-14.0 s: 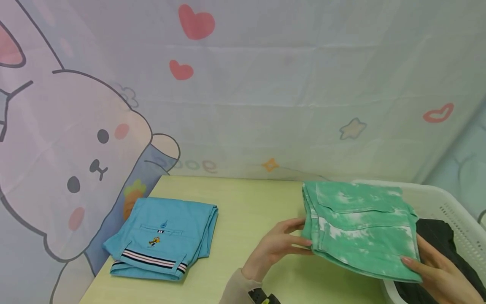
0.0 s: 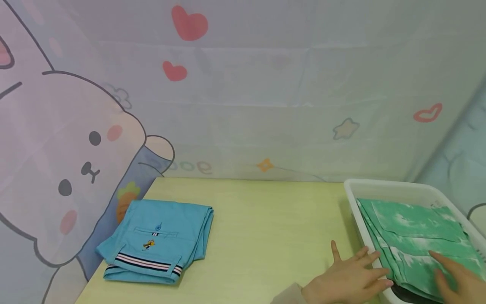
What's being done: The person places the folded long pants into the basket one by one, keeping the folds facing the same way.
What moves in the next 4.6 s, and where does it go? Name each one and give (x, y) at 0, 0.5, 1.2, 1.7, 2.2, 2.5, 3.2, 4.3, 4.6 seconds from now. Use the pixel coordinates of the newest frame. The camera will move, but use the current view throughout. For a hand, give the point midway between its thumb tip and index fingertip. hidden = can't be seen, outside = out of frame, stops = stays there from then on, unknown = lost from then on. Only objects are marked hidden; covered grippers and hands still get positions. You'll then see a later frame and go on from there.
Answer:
left hand: (380, 270) (370, 264) (340, 253) (324, 245) (315, 242) (307, 241) (286, 231) (254, 228) (243, 222)
right hand: (422, 253) (404, 251) (376, 244) (367, 241) (363, 233) (350, 232) (323, 236) (296, 248) (292, 247)

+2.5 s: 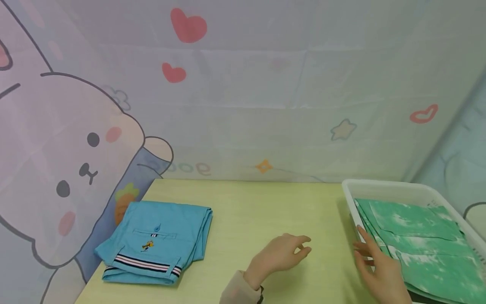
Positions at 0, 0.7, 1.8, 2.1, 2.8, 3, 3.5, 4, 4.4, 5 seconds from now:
left hand: (306, 240) (285, 231) (253, 229) (242, 222) (220, 218) (214, 217) (200, 217) (192, 217) (183, 215) (161, 217)
right hand: (348, 232) (321, 236) (295, 248) (291, 247) (276, 251) (273, 250) (268, 247) (262, 250) (258, 252) (252, 251)

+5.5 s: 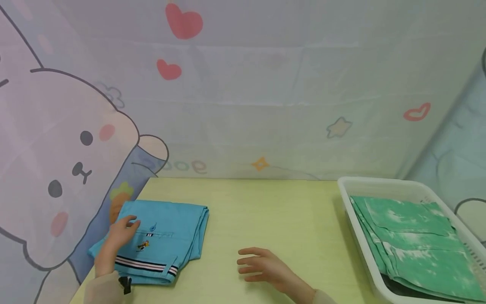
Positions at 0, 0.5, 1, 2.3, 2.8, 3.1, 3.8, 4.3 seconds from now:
blue folded pants with striped waistband: (151, 241) (151, 241) (151, 241) (152, 241) (152, 241) (152, 241) (159, 241) (170, 240)
left hand: (143, 215) (133, 219) (129, 224) (122, 228) (123, 228) (123, 228) (133, 229) (144, 228)
right hand: (239, 249) (233, 249) (228, 250) (218, 245) (214, 241) (211, 238) (210, 236) unknown

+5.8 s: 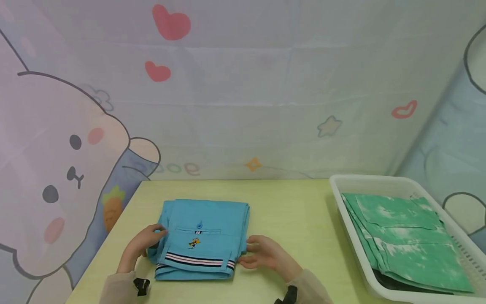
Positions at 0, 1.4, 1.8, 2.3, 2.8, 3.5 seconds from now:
blue folded pants with striped waistband: (200, 239) (223, 238) (223, 237) (224, 237) (224, 237) (228, 238)
left hand: (170, 226) (187, 224) (180, 220) (186, 220) (186, 220) (193, 222)
right hand: (245, 236) (266, 232) (268, 226) (268, 221) (267, 227) (265, 226)

